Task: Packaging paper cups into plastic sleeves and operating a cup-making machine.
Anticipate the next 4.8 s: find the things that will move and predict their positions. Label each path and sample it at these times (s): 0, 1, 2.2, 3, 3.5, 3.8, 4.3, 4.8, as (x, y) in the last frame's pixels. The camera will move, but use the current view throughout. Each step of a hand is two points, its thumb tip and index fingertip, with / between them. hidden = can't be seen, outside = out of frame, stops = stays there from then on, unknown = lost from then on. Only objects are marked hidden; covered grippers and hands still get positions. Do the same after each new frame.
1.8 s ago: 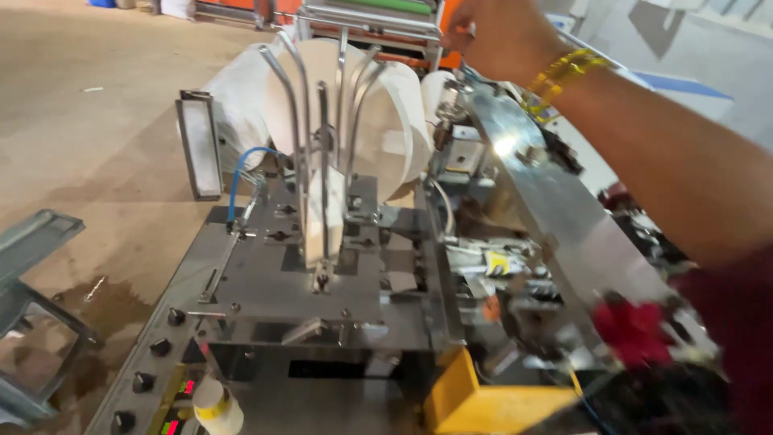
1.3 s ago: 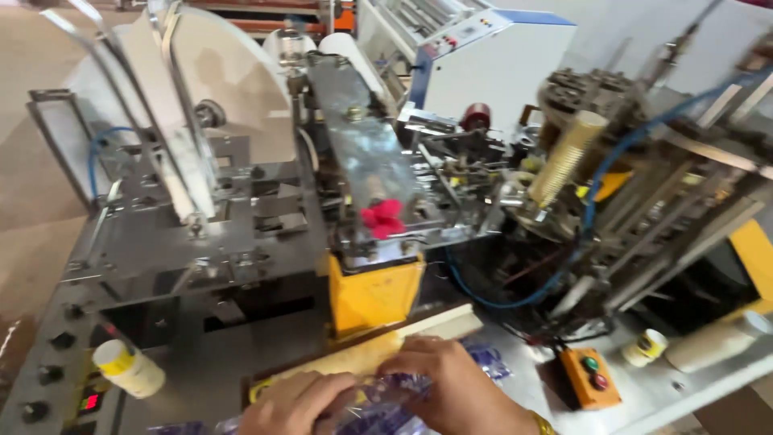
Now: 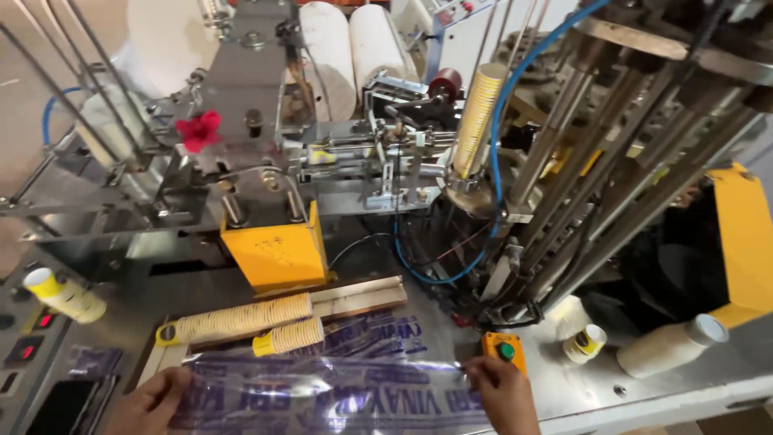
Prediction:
clear plastic sleeve with blue print: (326, 393) (285, 390) (297, 407) (285, 392) (302, 416) (318, 409) (468, 377) (489, 57)
medium stack of yellow paper cups: (477, 121) (477, 121) (477, 121) (477, 121) (477, 121) (477, 121) (477, 121) (475, 91)
left hand: (182, 379)/(190, 378) (274, 401)/(272, 385) (292, 394)/(277, 399) (281, 387)/(282, 354) (286, 402)/(299, 385) (301, 398)/(292, 396) (376, 291)/(374, 264) (470, 133)/(451, 64)
right hand: (468, 371)/(471, 365) (289, 408)/(286, 390) (314, 418)/(300, 412) (307, 394)/(303, 375) (322, 407)/(317, 398) (335, 415)/(328, 421) (477, 318)/(474, 313) (485, 14)/outside

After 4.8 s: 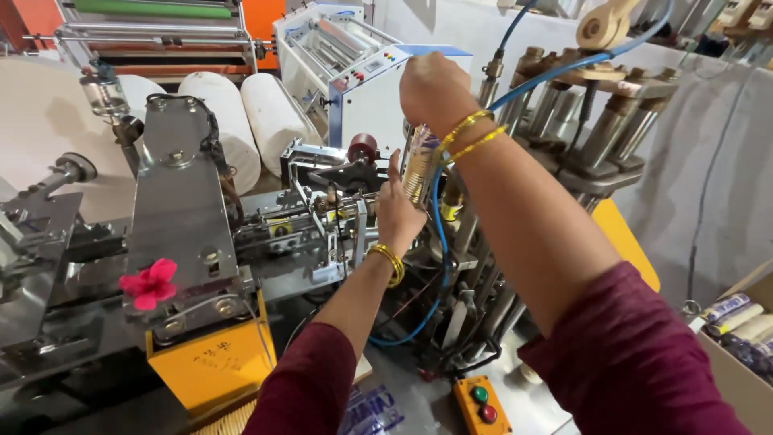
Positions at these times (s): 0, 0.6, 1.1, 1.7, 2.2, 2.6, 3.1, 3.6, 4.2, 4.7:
clear plastic sleeve with blue print: (425, 141) (511, 181) (453, 344) outside outside outside outside outside outside outside
long stack of yellow paper cups: (230, 421) (230, 421) (230, 421) (230, 421) (230, 421) (230, 421) outside outside outside outside
medium stack of yellow paper cups: (418, 169) (442, 44) (477, 233) outside outside outside outside stops
left hand: (418, 203)/(392, 149) (460, 84)/(420, 29) (390, 287)/(363, 234) outside outside outside outside unknown
right hand: (416, 109)/(418, 92) (524, 90)/(518, 78) unknown

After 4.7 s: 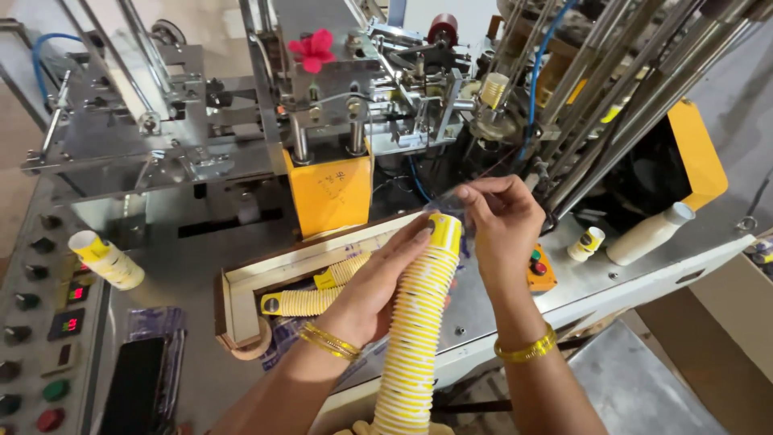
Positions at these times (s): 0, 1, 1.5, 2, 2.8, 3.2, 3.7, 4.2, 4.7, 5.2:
clear plastic sleeve with blue print: (457, 230) (428, 211) (430, 201) (403, 316) outside outside outside outside outside outside
long stack of yellow paper cups: (417, 326) (431, 332) (428, 315) (407, 339) outside outside outside outside hidden hidden
left hand: (421, 234)/(438, 216) (435, 249)/(427, 229) (409, 257)/(397, 265) (389, 396)/(368, 395) outside (648, 409)/(640, 428) outside outside outside outside
right hand: (465, 187)/(473, 190) (465, 228)/(471, 235) (464, 284)/(470, 293) unknown

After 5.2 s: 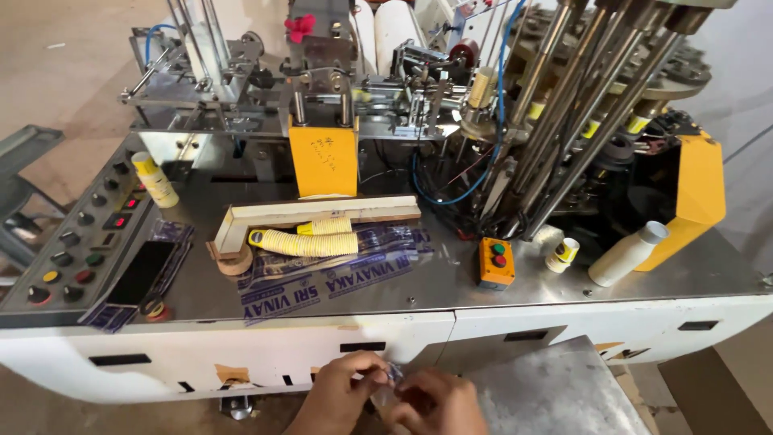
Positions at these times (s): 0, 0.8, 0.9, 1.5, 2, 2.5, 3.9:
clear plastic sleeve with blue print: (389, 387) (317, 384) (307, 395) hidden hidden hidden hidden
medium stack of yellow paper cups: (304, 244) (304, 244) (304, 244) (304, 244) (303, 236) (278, 212) (276, 215)
short stack of yellow paper cups: (324, 226) (324, 226) (324, 226) (324, 226) (324, 226) (332, 242) (344, 213)
left hand: (381, 373)/(384, 369) (315, 394)/(311, 366) (273, 400)/(266, 383) (165, 301)/(169, 293) (266, 232)/(269, 217) (265, 230)/(270, 214) (341, 226)/(337, 204)
right hand: (393, 401)/(407, 385) (327, 381)/(333, 379) (344, 376)/(339, 367) (371, 278)/(382, 266) (353, 249)/(360, 250) (348, 230)/(363, 223) (347, 223)/(355, 225)

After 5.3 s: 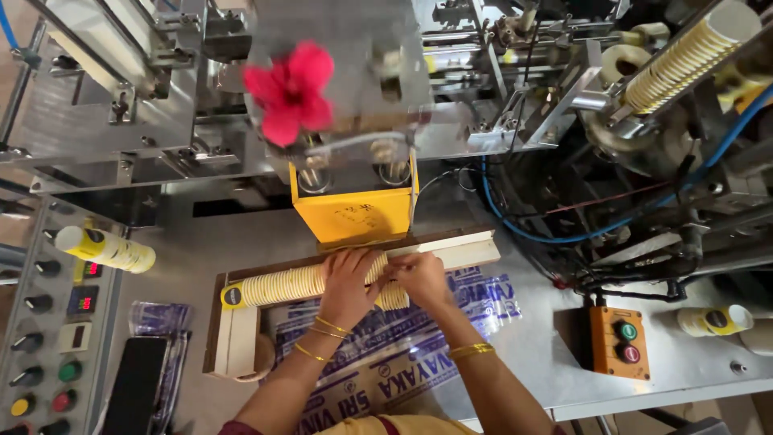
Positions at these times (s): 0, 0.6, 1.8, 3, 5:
medium stack of yellow paper cups: (290, 285) (296, 285) (305, 278) stops
short stack of yellow paper cups: (393, 297) (393, 297) (364, 299) (342, 312) (342, 312)
single yellow paper cup: hidden (400, 261) (385, 291) hidden hidden
clear plastic sleeve with blue print: (386, 381) (386, 381) (386, 381) (398, 382) (434, 419)
left hand: (387, 279)/(379, 251) (388, 283)/(379, 250) (349, 319)/(350, 286) (343, 379)/(347, 372) unknown
right hand: (394, 268)/(394, 263) (414, 264)/(417, 260) (395, 296)/(394, 300) (443, 372)/(434, 351) outside

